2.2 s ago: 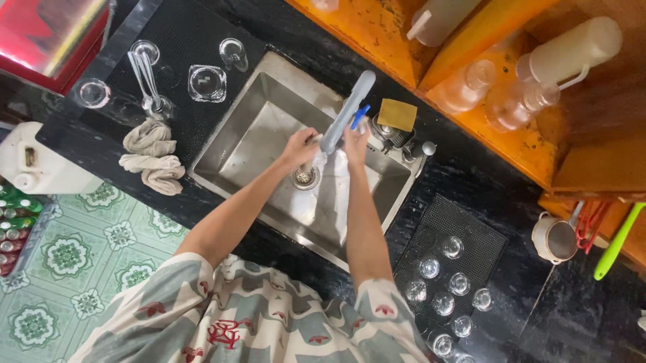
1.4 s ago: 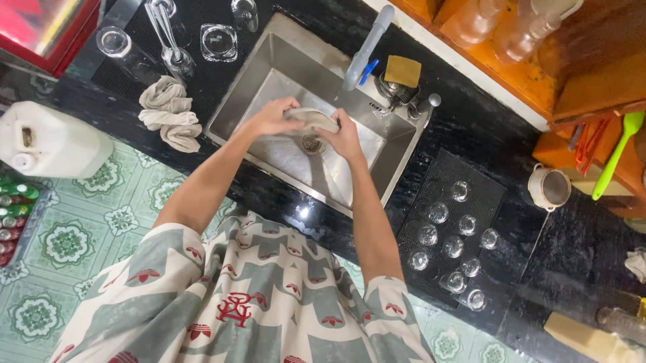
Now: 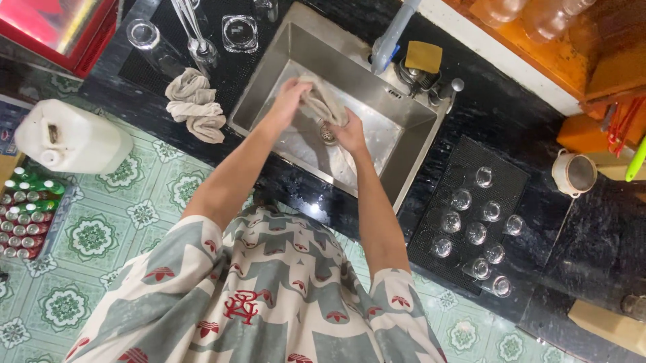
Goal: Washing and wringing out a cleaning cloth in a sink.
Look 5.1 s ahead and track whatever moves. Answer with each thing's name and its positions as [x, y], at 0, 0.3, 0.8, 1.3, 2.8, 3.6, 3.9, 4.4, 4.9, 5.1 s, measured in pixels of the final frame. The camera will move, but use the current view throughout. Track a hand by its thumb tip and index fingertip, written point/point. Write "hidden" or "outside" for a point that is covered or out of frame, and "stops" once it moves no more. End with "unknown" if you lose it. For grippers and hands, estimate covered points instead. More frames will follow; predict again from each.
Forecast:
beige cleaning cloth: [322, 100] [334, 119] [338, 120] [333, 123] [333, 132] [317, 117] [312, 134] [326, 133] stops
left hand: [308, 86]/[309, 82] [337, 140]/[337, 106] [332, 127]/[337, 110] [330, 129]/[335, 111] [334, 131]/[335, 119] [322, 125]/[318, 128] [328, 135]/[322, 137] [325, 133]/[318, 125] [319, 119]/[316, 94] [314, 114]/[314, 96]
right hand: [326, 124]/[331, 109] [331, 128]/[336, 115] [337, 127]/[339, 107] [311, 135]/[324, 112] [338, 127]/[332, 98] [329, 129]/[328, 100] [323, 120]/[319, 99] [326, 126]/[322, 106] [326, 111]/[323, 102] [321, 116]/[320, 108]

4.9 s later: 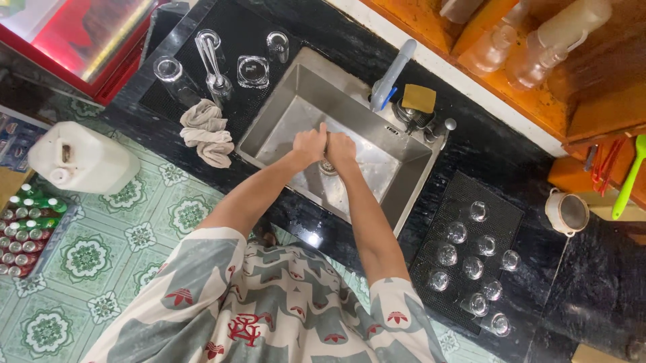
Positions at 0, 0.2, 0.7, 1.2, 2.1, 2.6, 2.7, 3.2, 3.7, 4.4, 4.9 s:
beige cleaning cloth: [326, 167] [326, 167] [324, 168] [327, 178] [208, 193] [194, 170] [190, 170] [187, 168] [167, 152] [135, 140] [157, 144]
twisted beige cloth: [215, 153] [215, 153] [215, 153] [215, 153] [215, 153] [215, 153] [215, 153] [204, 159] [197, 145] [150, 112] [160, 128]
left hand: [322, 153]/[320, 131] [317, 149]/[317, 132] [319, 171]/[318, 149] [314, 174]/[314, 164] [201, 197]/[200, 181] [183, 177]/[187, 161] [181, 175]/[178, 150] [195, 160]/[194, 133] [155, 159]/[159, 139] [128, 149]/[132, 128] [150, 147]/[152, 132]
right hand: [328, 146]/[326, 138] [324, 150]/[323, 143] [323, 171]/[323, 157] [325, 185]/[335, 172] [216, 198]/[213, 186] [196, 173]/[205, 161] [195, 174]/[204, 162] [178, 167]/[193, 163] [170, 158]/[184, 148] [136, 147]/[136, 130] [172, 149]/[171, 141]

